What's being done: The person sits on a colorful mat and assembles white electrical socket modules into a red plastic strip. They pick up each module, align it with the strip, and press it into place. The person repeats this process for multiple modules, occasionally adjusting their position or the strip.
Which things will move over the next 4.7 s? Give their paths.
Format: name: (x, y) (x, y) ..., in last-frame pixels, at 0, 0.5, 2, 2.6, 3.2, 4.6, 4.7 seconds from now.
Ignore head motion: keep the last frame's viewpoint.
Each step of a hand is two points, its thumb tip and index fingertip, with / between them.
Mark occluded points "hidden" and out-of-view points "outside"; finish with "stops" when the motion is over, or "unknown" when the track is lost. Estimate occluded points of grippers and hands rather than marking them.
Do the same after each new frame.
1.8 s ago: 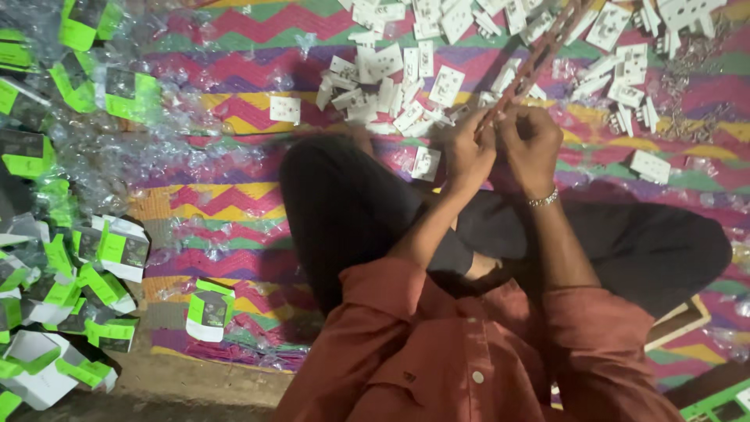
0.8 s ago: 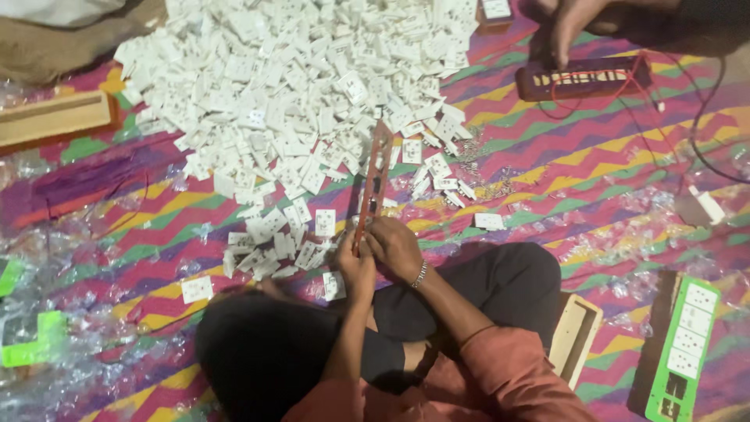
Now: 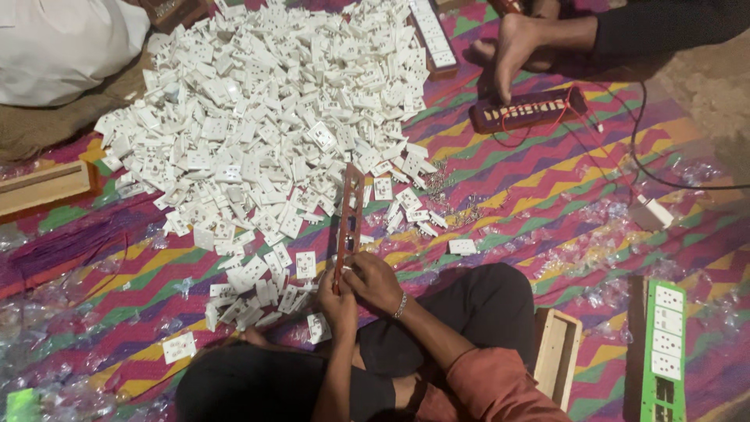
red plastic strip frame: (348, 225) (344, 223) (393, 210) (379, 213) (395, 215) (370, 229) (373, 228)
left hand: (342, 273)/(340, 263) (339, 273)/(338, 264) (389, 256)/(382, 255) (372, 265)/(370, 264) (393, 267)/(379, 257) (385, 286)/(373, 268) (387, 285)/(377, 269)
right hand: (342, 270)/(346, 263) (340, 269)/(344, 262) (382, 273)/(387, 266) (375, 266)/(379, 262) (387, 261)/(387, 257) (378, 270)/(371, 264) (382, 268)/(376, 263)

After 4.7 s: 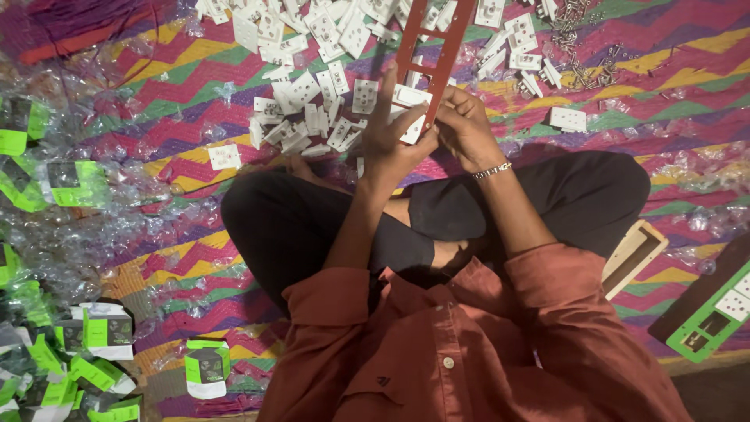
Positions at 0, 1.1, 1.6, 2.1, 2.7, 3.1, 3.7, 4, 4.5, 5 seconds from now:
red plastic strip frame: (435, 42) (452, 62) (434, 54) (429, 30) (369, 41) (374, 54) (393, 46) (445, 85) (450, 53) (456, 47)
small white switch module: hidden hidden hidden (450, 69) (404, 80) (417, 89) (435, 72) (418, 101) (413, 75) (424, 74)
left hand: (431, 125)/(424, 101) (416, 108)/(417, 93) (418, 112)/(414, 77) (376, 105)/(357, 24) (352, 105)/(320, 30) (356, 110)/(326, 42) (365, 106)/(354, 37) (393, 125)/(409, 63) (398, 118)/(388, 50) (421, 115)/(391, 53)
right hand: (431, 103)/(425, 94) (434, 104)/(438, 98) (463, 80)/(453, 74) (471, 74)/(465, 77) (412, 91)/(419, 72) (420, 91)/(426, 83) (448, 64)/(449, 45) (424, 81)/(425, 74) (496, 53)/(527, 31) (438, 78)/(439, 77)

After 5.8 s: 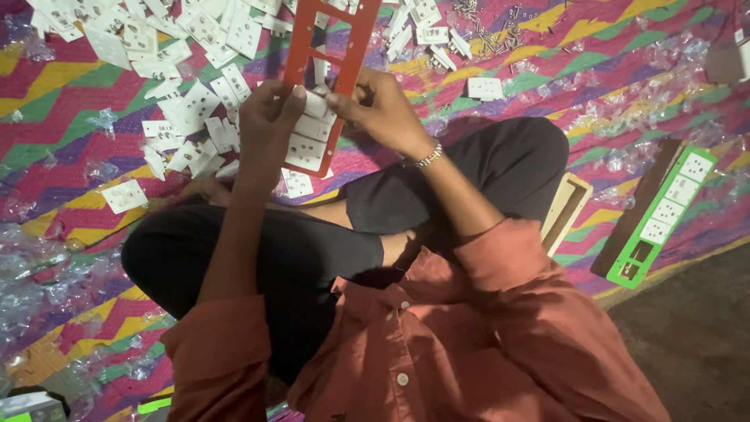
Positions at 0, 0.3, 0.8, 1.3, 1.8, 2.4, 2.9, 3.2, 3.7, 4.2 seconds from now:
red plastic strip frame: (330, 56) (307, 49) (318, 35) (344, 58) (350, 69) (351, 81) (354, 60) (350, 53) (244, 7) (180, 40)
small white switch module: (313, 105) (300, 99) (312, 87) (322, 109) (323, 118) (324, 129) (323, 119) (326, 104) (258, 67) (219, 92)
left hand: (300, 93)/(301, 97) (287, 85)/(285, 90) (304, 89)/(294, 72) (310, 115)/(306, 87) (317, 116)/(320, 88) (319, 123)/(323, 102) (319, 110)/(321, 96) (305, 98)/(302, 85) (240, 81)/(242, 60) (233, 135)/(248, 114)
right hand: (331, 99)/(335, 96) (455, 18)/(467, 16) (467, 21)/(476, 10) (476, 9)/(471, 5) (329, 110)/(328, 106) (326, 119)/(324, 112) (322, 105)/(332, 93) (398, 30)/(397, 32) (486, 8)/outside outside/(503, 8)

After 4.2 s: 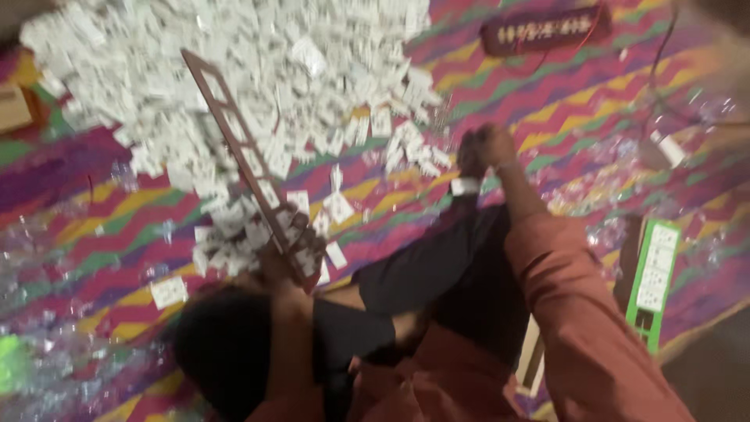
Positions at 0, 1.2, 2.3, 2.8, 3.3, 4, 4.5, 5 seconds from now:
red plastic strip frame: (248, 164) (321, 182) (314, 185) (322, 188) (329, 185) (352, 155) (347, 157) (345, 158)
small white switch module: (270, 196) (334, 213) (328, 212) (334, 214) (339, 213) (354, 202) (352, 198) (350, 197)
left hand: (276, 225)/(288, 210) (325, 212)/(341, 209) (330, 210)/(342, 192) (328, 211)/(346, 194) (338, 209)/(348, 193) (329, 206)/(353, 200) (348, 221)/(356, 199) (346, 223)/(352, 202)
right hand: (454, 124)/(467, 129) (347, 202)/(345, 205) (346, 210)/(342, 199) (344, 210)/(346, 204) (349, 208)/(347, 203) (366, 203)/(366, 193) stops

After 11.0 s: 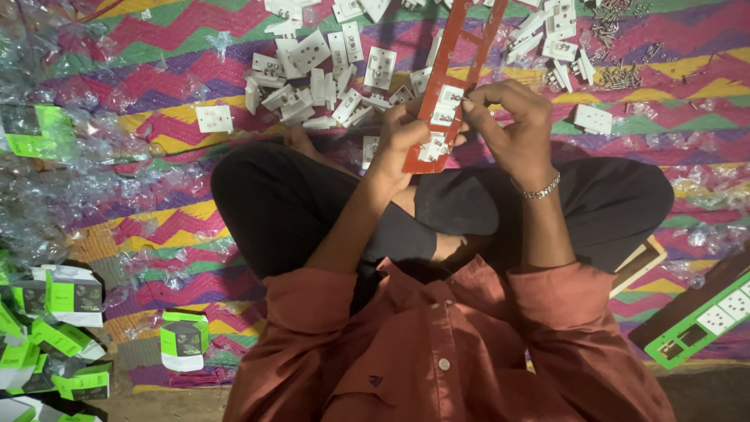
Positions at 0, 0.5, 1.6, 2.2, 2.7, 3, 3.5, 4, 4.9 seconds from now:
red plastic strip frame: (461, 59) (461, 59) (428, 36) (433, 41) (433, 50) (400, 14) (484, 25) (478, 61) (475, 59)
small white switch module: (450, 97) (450, 96) (427, 79) (428, 83) (425, 94) (399, 68) (451, 65) (445, 92) (438, 95)
left hand: (429, 125)/(454, 104) (428, 128)/(453, 103) (402, 110)/(435, 79) (405, 121)/(440, 84) (393, 120)/(426, 92) (408, 108)/(406, 69) (445, 96)/(443, 53) (442, 131)/(443, 98) (441, 129)/(445, 104)
right hand: (468, 102)/(473, 99) (466, 102)/(470, 99) (494, 97)/(473, 56) (496, 108)/(474, 59) (469, 111)/(443, 84) (501, 88)/(505, 69) (624, 29)/(630, 29) (647, 42)/(642, 28) (451, 133)/(451, 118)

